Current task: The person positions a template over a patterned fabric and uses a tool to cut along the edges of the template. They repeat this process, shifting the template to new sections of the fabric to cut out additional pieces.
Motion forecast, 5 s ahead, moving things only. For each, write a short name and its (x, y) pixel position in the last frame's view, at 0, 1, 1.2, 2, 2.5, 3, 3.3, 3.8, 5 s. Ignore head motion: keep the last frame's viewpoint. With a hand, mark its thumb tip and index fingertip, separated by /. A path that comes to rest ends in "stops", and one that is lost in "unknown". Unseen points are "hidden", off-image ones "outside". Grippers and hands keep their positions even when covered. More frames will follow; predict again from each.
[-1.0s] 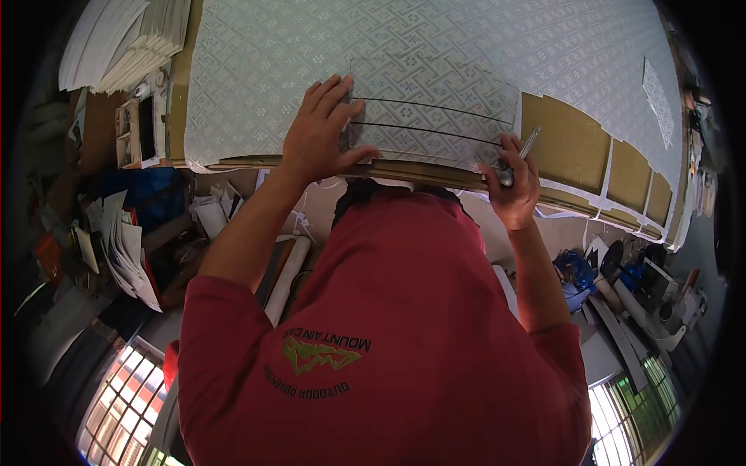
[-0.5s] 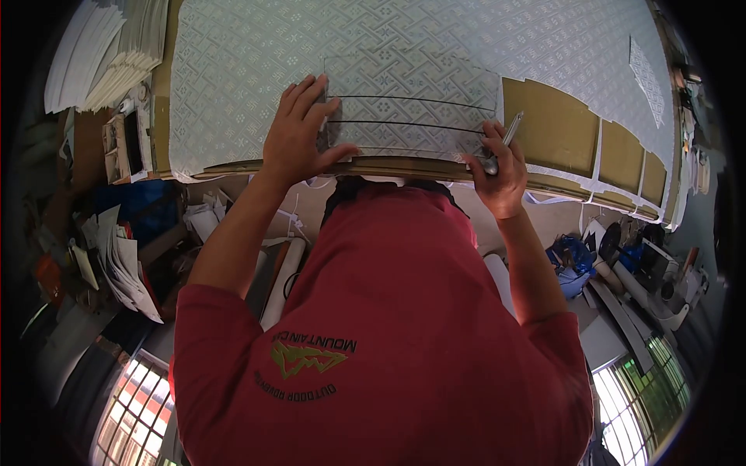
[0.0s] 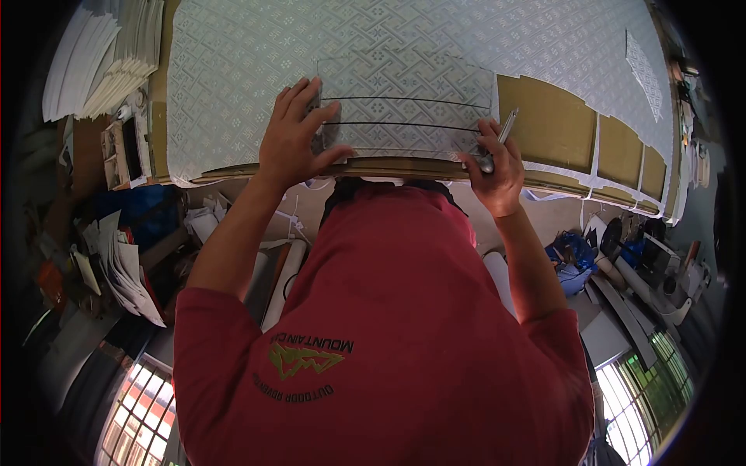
metal utility knife: (499, 140) (499, 139) (499, 136) (510, 140) (504, 202) (518, 175) (522, 162) (518, 162) (357, 171)
left hand: (350, 148)/(336, 106) (364, 119)/(428, 103) (396, 114)/(470, 135) (412, 109)/(461, 137) (358, 122)/(459, 138) (360, 125)/(460, 138) (360, 126)/(458, 134) (359, 126)/(460, 135) (380, 117)/(456, 140)
right hand: (462, 151)/(481, 138) (465, 155)/(485, 139) (464, 157)/(483, 140) (477, 155)/(493, 144) (489, 199)/(495, 188) (508, 178)/(512, 166) (513, 167)/(512, 157) (511, 166)/(511, 160) (354, 171)/(349, 166)

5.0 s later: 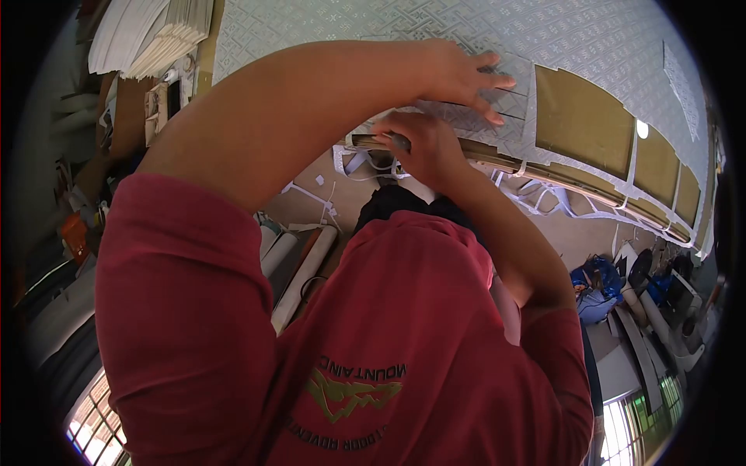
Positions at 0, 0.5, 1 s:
metal utility knife: (389, 139) (544, 179) (543, 167)
left hand: (418, 93)/(492, 123) (398, 91)/(495, 123) (396, 93)/(496, 123)
right hand: (386, 138)/(382, 132) (538, 174)/(544, 168) (538, 158)/(543, 159)

